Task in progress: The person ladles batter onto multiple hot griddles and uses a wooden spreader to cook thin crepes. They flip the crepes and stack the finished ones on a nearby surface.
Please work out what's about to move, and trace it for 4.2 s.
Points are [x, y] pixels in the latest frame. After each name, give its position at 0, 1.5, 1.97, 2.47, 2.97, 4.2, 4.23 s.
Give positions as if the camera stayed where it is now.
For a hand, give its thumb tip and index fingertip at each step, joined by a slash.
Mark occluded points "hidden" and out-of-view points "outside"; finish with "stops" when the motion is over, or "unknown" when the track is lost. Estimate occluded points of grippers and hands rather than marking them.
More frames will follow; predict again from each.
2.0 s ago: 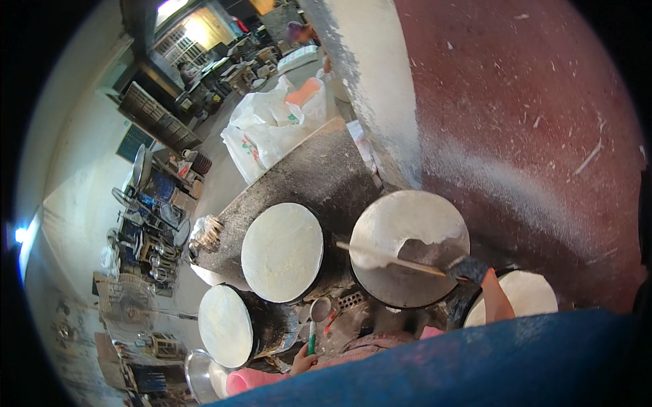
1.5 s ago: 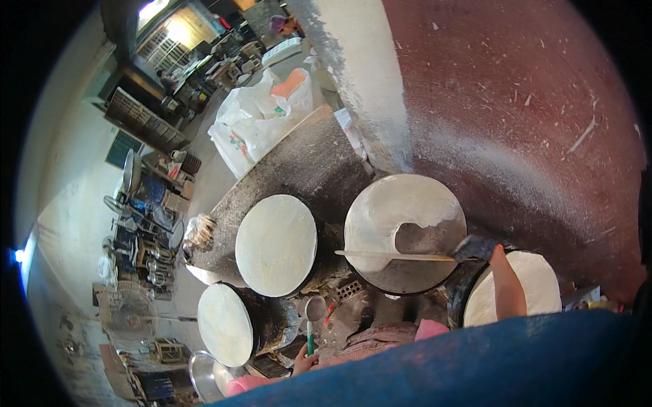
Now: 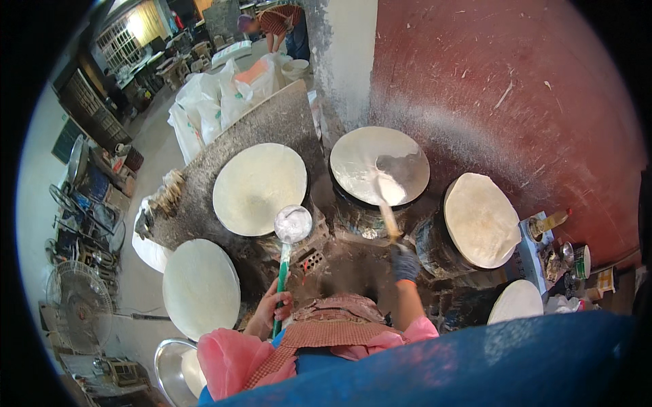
green-handled metal ladle: [285, 254] [308, 244] [295, 239] [309, 208] [365, 182] [385, 258] [385, 258]
long wooden spreader: [386, 212] [399, 162] [384, 181] [418, 185] [394, 207] [341, 251] [350, 258]
left hand: [286, 295]/[288, 275] [313, 280]/[308, 265] [297, 267]/[296, 259] [311, 229]/[311, 221] [371, 195]/[366, 195] [375, 273]/[374, 290] [378, 274]/[379, 289]
right hand: [392, 246]/[394, 245] [407, 200]/[408, 198] [402, 225]/[401, 224] [424, 217]/[424, 212] [411, 245]/[414, 239] [395, 276]/[400, 263] [402, 274]/[406, 261]

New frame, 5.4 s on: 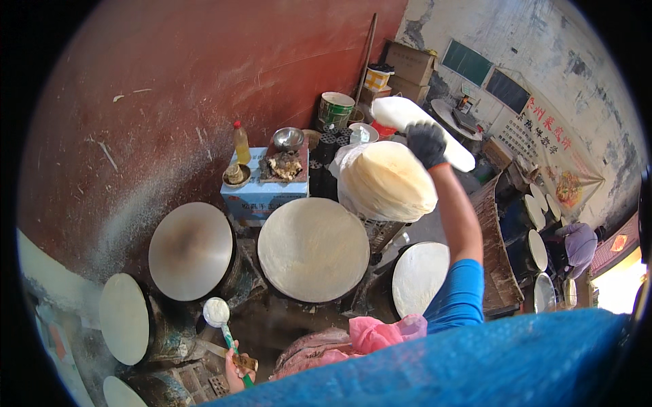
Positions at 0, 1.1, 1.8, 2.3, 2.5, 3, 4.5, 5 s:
green-handled metal ladle: [226, 334] [224, 372] outside outside outside hidden [188, 349] [185, 244]
long wooden spreader: [226, 354] [232, 389] outside outside outside hidden [245, 313] [219, 244]
thin cooked crepe: [420, 126] hidden hidden hidden hidden hidden [384, 170] [384, 170]
left hand: [228, 351]/[231, 343] [243, 377]/[240, 369] outside outside outside unknown
right hand: [412, 131]/[415, 133] [257, 335]/[248, 334] outside outside outside unknown

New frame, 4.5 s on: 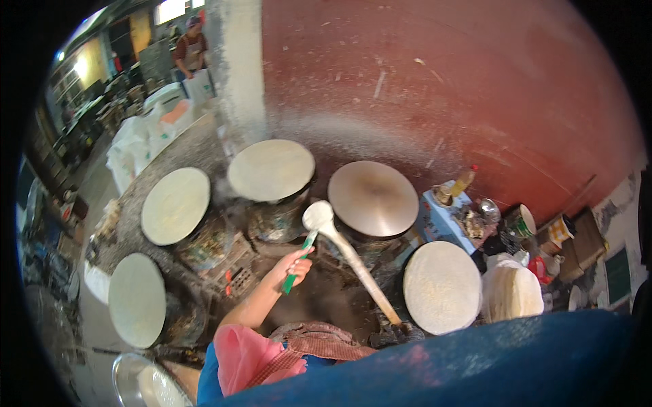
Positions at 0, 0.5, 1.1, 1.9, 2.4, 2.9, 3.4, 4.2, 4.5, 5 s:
green-handled metal ladle: [310, 239] [373, 191] [337, 184] [309, 206] [297, 218] [280, 233] [272, 241] [267, 243] [262, 247] [250, 243]
long wooden spreader: [362, 273] [398, 218] [384, 196] [401, 198] [365, 193] [376, 203] [376, 186] [360, 209] [364, 182] [400, 263]
left hand: [305, 251]/[312, 250] [367, 199]/[371, 185] [325, 202]/[329, 186] [298, 229]/[300, 210] [289, 242]/[289, 223] [281, 257]/[276, 243] [273, 262]/[268, 252] [267, 266]/[263, 255] [263, 270]/[259, 258] [242, 266]/[245, 253]
right hand: [392, 328]/[395, 329] [396, 264]/[402, 263] [388, 234]/[390, 236] [395, 226]/[395, 225] [389, 230]/[389, 226] [399, 226]/[397, 221] [406, 215]/[403, 216] [407, 227]/[409, 227] [403, 205]/[404, 208] [392, 294]/[396, 294]

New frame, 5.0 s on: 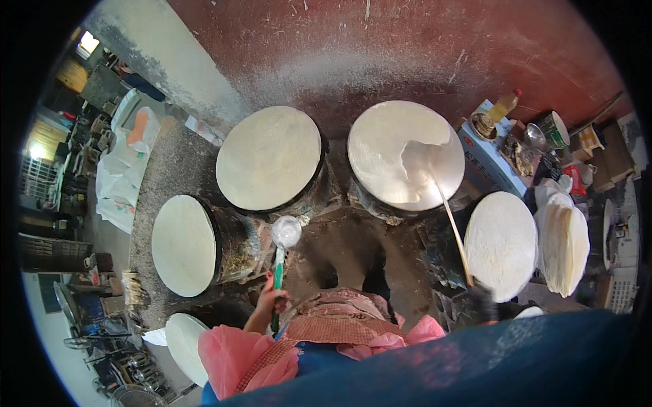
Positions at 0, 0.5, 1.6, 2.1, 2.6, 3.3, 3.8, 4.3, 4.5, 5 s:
green-handled metal ladle: [280, 260] [272, 265] [307, 250] [315, 250] [295, 247] [319, 213] [387, 185] [359, 226] [347, 239] [343, 268]
long wooden spreader: [453, 226] [418, 212] [440, 194] [448, 138] [437, 166] [450, 185] [419, 204] [420, 199] [460, 213] [424, 244]
left hand: [284, 294]/[279, 272] [273, 299]/[270, 278] [305, 287]/[307, 273] [315, 289]/[314, 269] [297, 278]/[290, 291] [319, 235]/[311, 246] [399, 204]/[394, 194] [357, 245]/[365, 235] [344, 261]/[347, 252] [334, 287]/[341, 278]
right hand: [451, 267]/[454, 263] [405, 263]/[408, 258] [437, 244]/[437, 244] [453, 181]/[453, 180] [435, 216]/[432, 215] [458, 225]/[458, 213] [435, 255]/[438, 251] [438, 263]/[442, 261] [456, 266]/[460, 266] [420, 306]/[426, 306]

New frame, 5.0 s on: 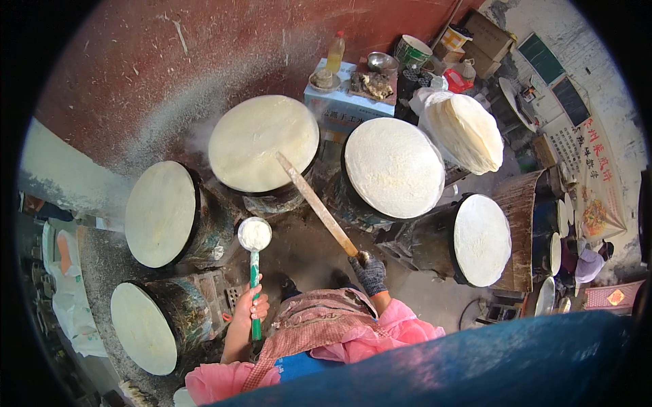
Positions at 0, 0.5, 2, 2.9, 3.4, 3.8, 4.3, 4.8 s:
green-handled metal ladle: [255, 267] [311, 320] [276, 393] [269, 395] outside outside outside [263, 391]
long wooden spreader: [318, 207] [343, 234] [173, 327] [209, 324] [218, 366] [221, 393] [233, 389] [216, 309]
left hand: [258, 286]/[259, 276] [319, 331]/[322, 319] [286, 392]/[283, 388] [282, 396]/[281, 393] outside outside outside [284, 404]/[274, 395]
right hand: [350, 260]/[358, 257] [392, 264]/[392, 254] [207, 305]/[200, 299] [261, 314]/[254, 304] [258, 345]/[249, 339] [249, 371]/[241, 367] [248, 372]/[240, 368] [276, 319]/[271, 307]

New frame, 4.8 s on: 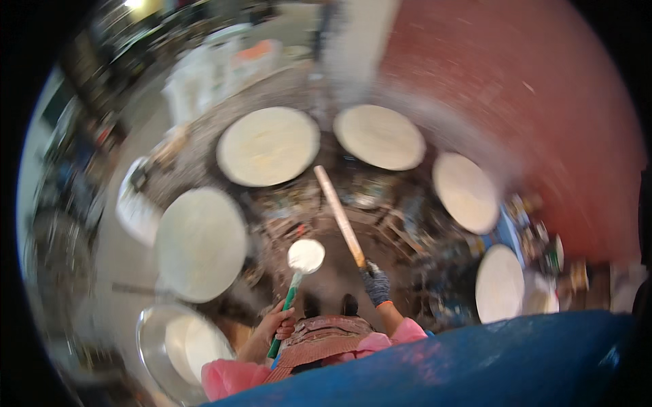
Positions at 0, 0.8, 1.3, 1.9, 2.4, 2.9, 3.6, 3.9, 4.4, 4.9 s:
green-handled metal ladle: [293, 288] [425, 306] [413, 303] [426, 324] [440, 333] [435, 331] [425, 327] [425, 324] [401, 317] [408, 301]
long wooden spreader: [340, 217] [487, 346] [468, 403] [481, 367] outside outside [480, 357] [521, 322] [518, 315] [480, 275]
left hand: [291, 314]/[292, 301] [411, 311]/[419, 313] [402, 306]/[408, 308] [414, 327]/[421, 330] [428, 337]/[434, 339] [423, 335]/[428, 336] [415, 334]/[420, 333] [412, 335]/[418, 333] [389, 330]/[397, 327] [393, 311]/[400, 309]
right hand: [361, 271]/[366, 263] [447, 368]/[450, 370] [429, 401]/[423, 401] [449, 369]/[450, 369] outside outside [435, 370]/[438, 368] [483, 343]/[487, 341] [484, 330]/[480, 331] [452, 315]/[457, 312]

